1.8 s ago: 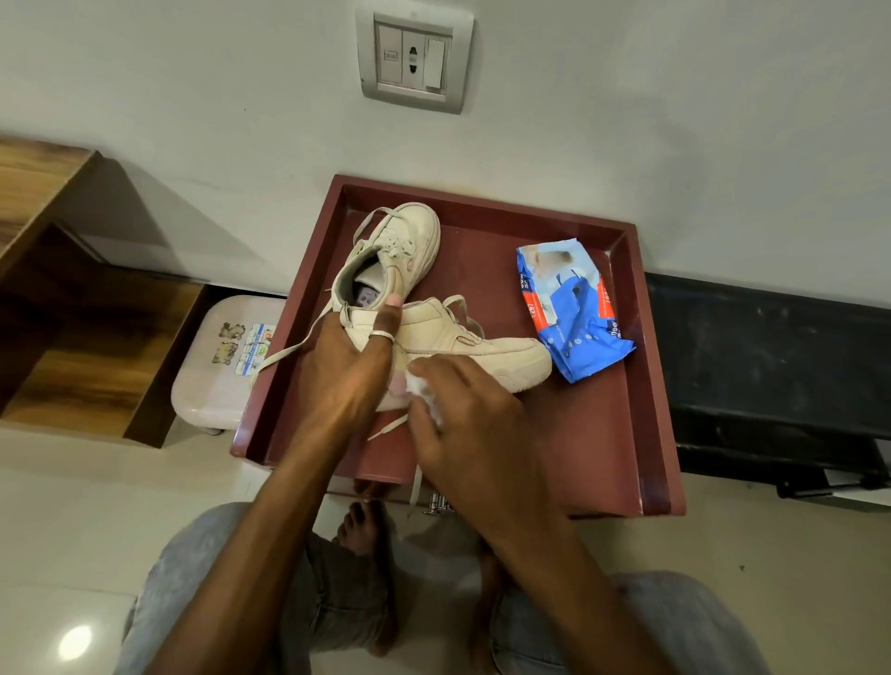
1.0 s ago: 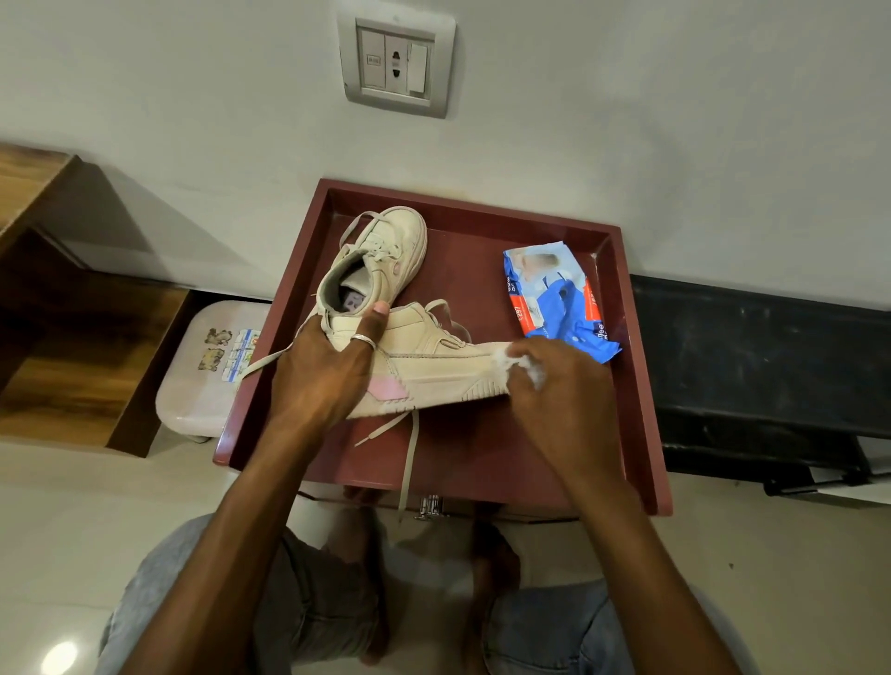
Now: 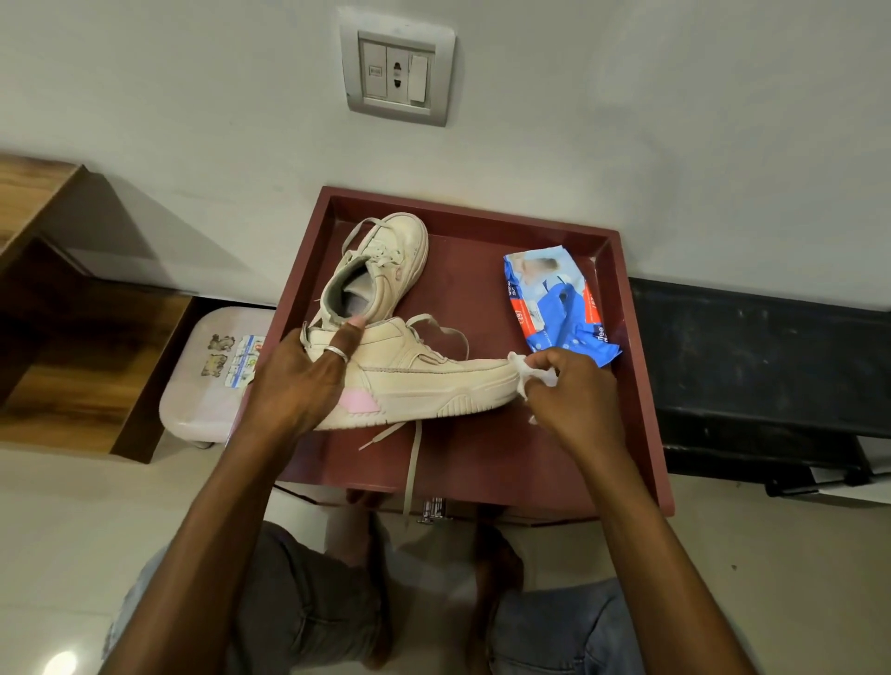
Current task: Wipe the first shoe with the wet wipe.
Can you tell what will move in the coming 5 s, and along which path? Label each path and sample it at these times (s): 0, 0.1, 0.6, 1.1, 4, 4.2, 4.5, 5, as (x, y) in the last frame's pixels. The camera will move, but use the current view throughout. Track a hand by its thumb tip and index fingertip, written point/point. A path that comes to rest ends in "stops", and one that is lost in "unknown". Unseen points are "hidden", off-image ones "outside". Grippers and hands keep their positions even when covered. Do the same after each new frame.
cream sneaker with pink trim: (411, 379) (406, 376) (411, 382) (410, 382) hidden (429, 383) (454, 387) (453, 397)
white wet wipe: (529, 372) (516, 390) (523, 366) (520, 377) (512, 353) (438, 335) (513, 354) (535, 376)
right hand: (535, 380)/(524, 362) (520, 393)/(509, 377) (534, 377)/(511, 362) (530, 392)/(510, 376) (520, 355)/(514, 337) (468, 350)/(449, 311) (521, 357)/(498, 345) (542, 379)/(533, 375)

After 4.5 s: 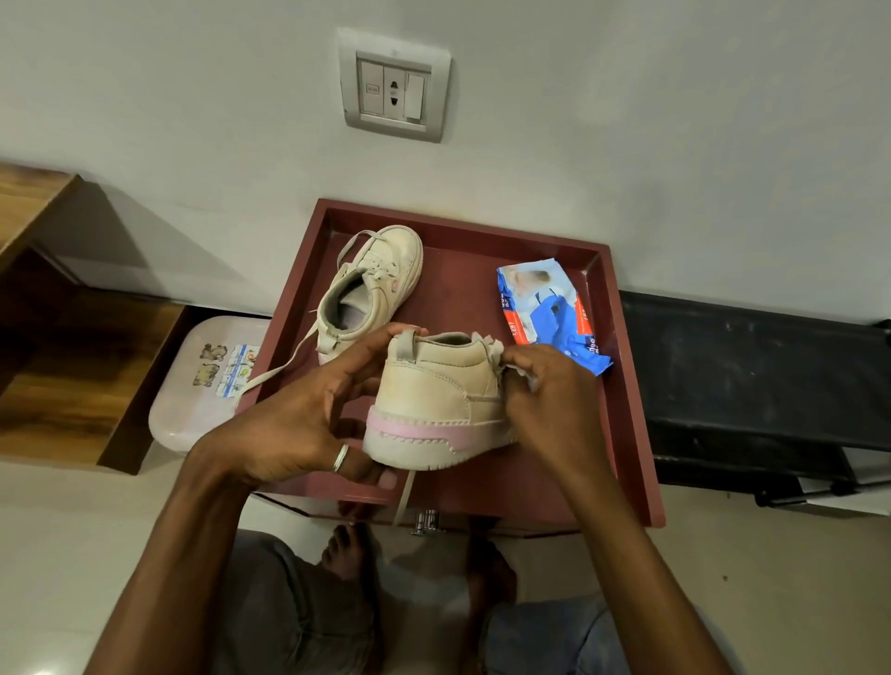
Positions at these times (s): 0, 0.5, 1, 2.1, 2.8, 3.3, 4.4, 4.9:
cream sneaker with pink trim: (448, 398) (448, 408) (458, 385) (509, 365) (517, 364) (492, 415) (435, 410) (469, 409)
white wet wipe: (507, 366) (529, 387) (513, 372) hidden hidden hidden (452, 362) (381, 368)
left hand: (401, 393)/(413, 361) (384, 440)/(420, 357) (432, 470)/(444, 309) (508, 410)/(421, 244) (347, 324)/(354, 314) (373, 349)/(394, 296) (393, 465)/(391, 348) (381, 467)/(394, 359)
right hand: (515, 368)/(492, 357) (535, 390)/(526, 387) (518, 359)/(499, 346) (547, 385)/(565, 326) (566, 383)/(583, 314) (584, 422)/(561, 345) (483, 372)/(451, 333) (394, 393)/(370, 357)

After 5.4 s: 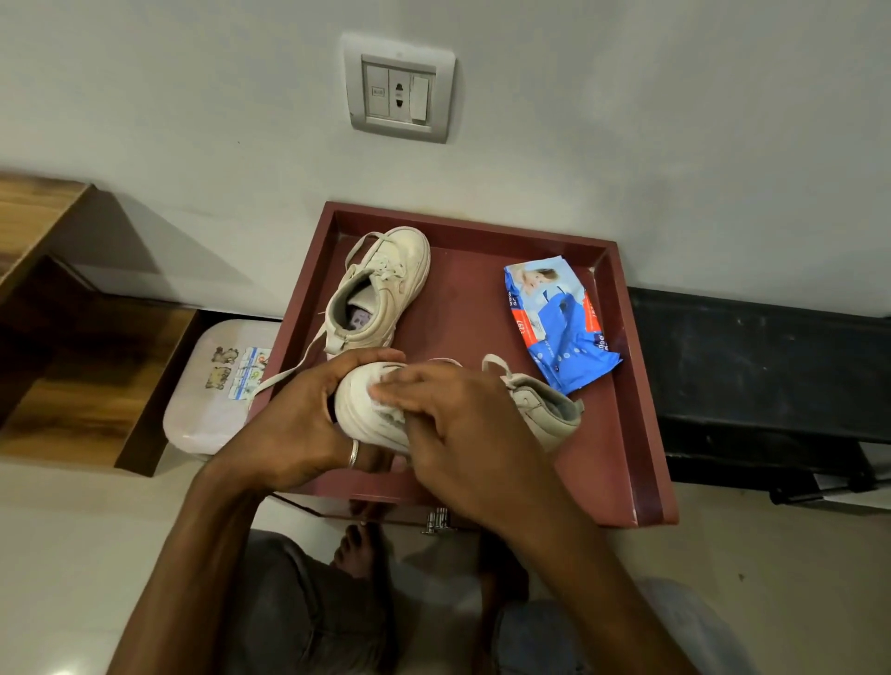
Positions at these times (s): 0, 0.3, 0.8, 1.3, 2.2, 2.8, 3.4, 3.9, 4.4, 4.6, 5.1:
cream sneaker with pink trim: (473, 404) (477, 397) (459, 390) (442, 403) (457, 400) (456, 397) (457, 393) (454, 389) (448, 387) (442, 390) (464, 383)
white wet wipe: (387, 392) (405, 369) (395, 400) (476, 373) (540, 381) (548, 368) (563, 369) (556, 366) (522, 349) (467, 341) (407, 342)
left hand: (388, 463)/(402, 361) (403, 444)/(411, 361) (403, 442)/(398, 354) (413, 443)/(400, 359) (407, 435)/(410, 369) (415, 429)/(404, 361) (419, 410)/(400, 357) (416, 402)/(402, 361) (418, 407)/(400, 361) stops
right hand: (406, 408)/(372, 387) (411, 399)/(388, 373) (418, 414)/(390, 398) (497, 391)/(474, 372) (552, 396)/(549, 368) (558, 391)/(558, 364) (574, 386)/(560, 378) (560, 380)/(549, 370) (502, 420)/(492, 376) (476, 401)/(452, 363) (438, 399)/(414, 366)

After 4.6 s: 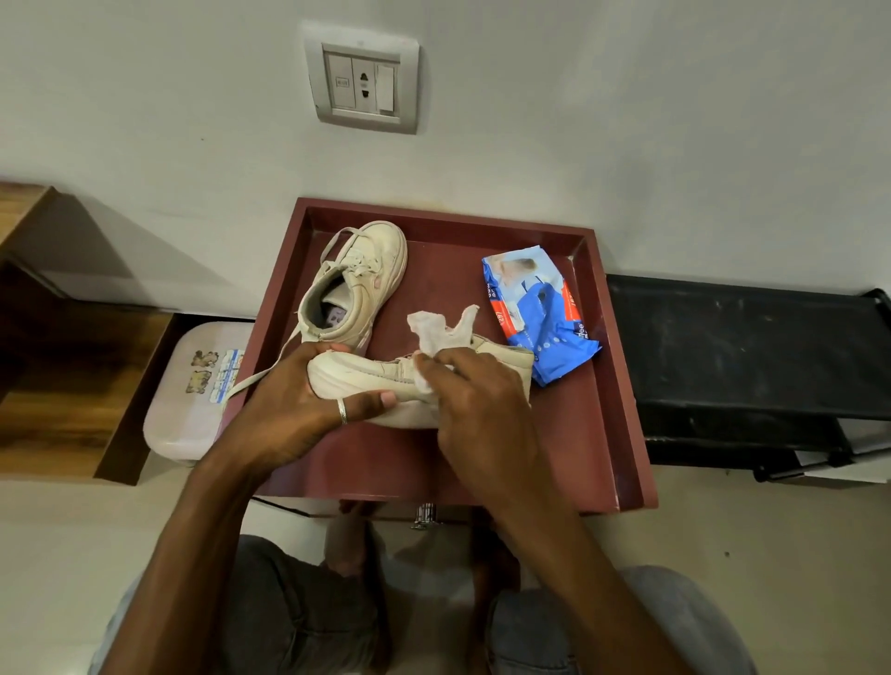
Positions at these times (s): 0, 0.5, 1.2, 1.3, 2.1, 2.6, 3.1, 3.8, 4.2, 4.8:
cream sneaker with pink trim: (415, 385) (438, 377) (419, 388) (417, 388) (423, 385) (421, 388) (418, 387) (427, 388) (424, 385) (443, 374)
white wet wipe: (440, 335) (378, 339) (445, 373) (449, 382) (523, 366) (475, 343) (469, 352) (505, 351) (509, 387) (361, 372)
left hand: (391, 404)/(367, 357) (389, 409)/(368, 354) (394, 407)/(366, 344) (392, 406)/(365, 345) (394, 399)/(365, 344) (398, 408)/(364, 346) (392, 405)/(365, 344) (397, 428)/(372, 356) (390, 427)/(370, 368) (386, 413)/(365, 347)
right hand: (452, 395)/(426, 358) (410, 395)/(385, 363) (454, 405)/(434, 332) (465, 400)/(442, 365) (529, 384)/(521, 359) (497, 389)/(467, 357) (477, 391)/(447, 369) (519, 391)/(502, 360) (500, 390)/(510, 368) (392, 380)/(377, 361)

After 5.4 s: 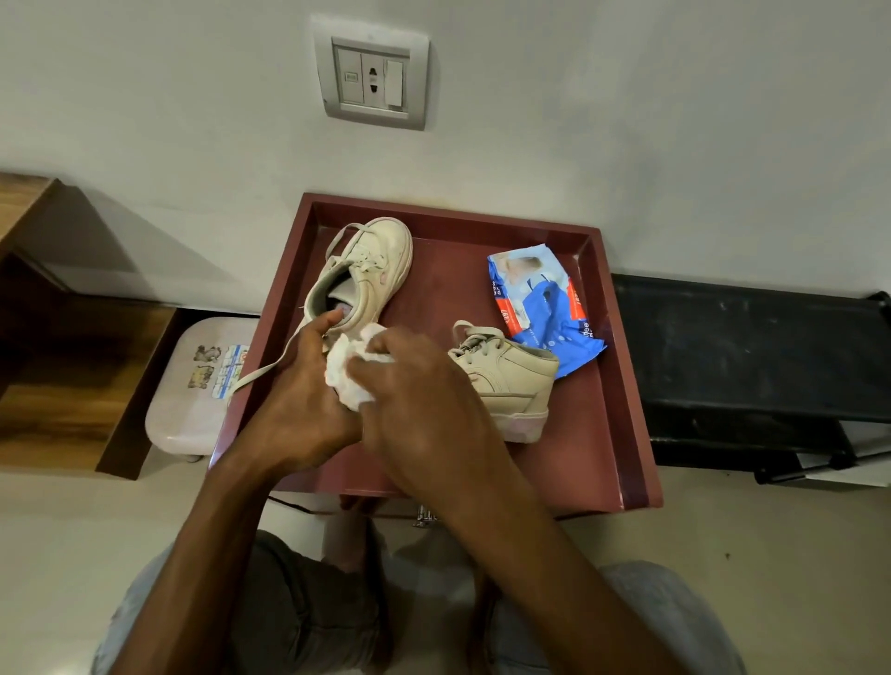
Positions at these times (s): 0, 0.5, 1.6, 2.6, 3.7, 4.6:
cream sneaker with pink trim: (473, 379) (453, 370) (424, 390) (462, 377) (445, 367) (436, 379)
white wet wipe: (352, 366) (418, 381) (495, 391) (342, 361) (416, 386) (509, 409)
left hand: (392, 421)/(346, 311) (408, 424)/(383, 356) (381, 441)/(378, 376) (377, 392)/(364, 354) (382, 362)/(377, 337) (380, 368)/(373, 339)
right hand: (369, 385)/(350, 366) (443, 409)/(423, 382) (513, 408)/(494, 364) (358, 389)/(339, 370) (443, 398)/(418, 372) (524, 419)/(513, 411)

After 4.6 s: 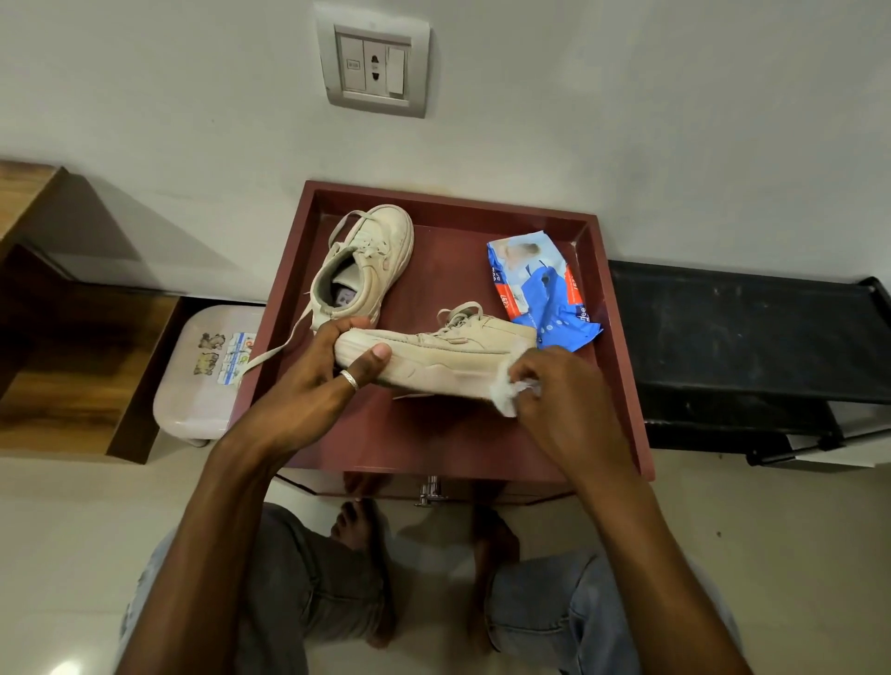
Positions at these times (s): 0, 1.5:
right hand: (522, 396)/(512, 389) (504, 398)/(500, 377)

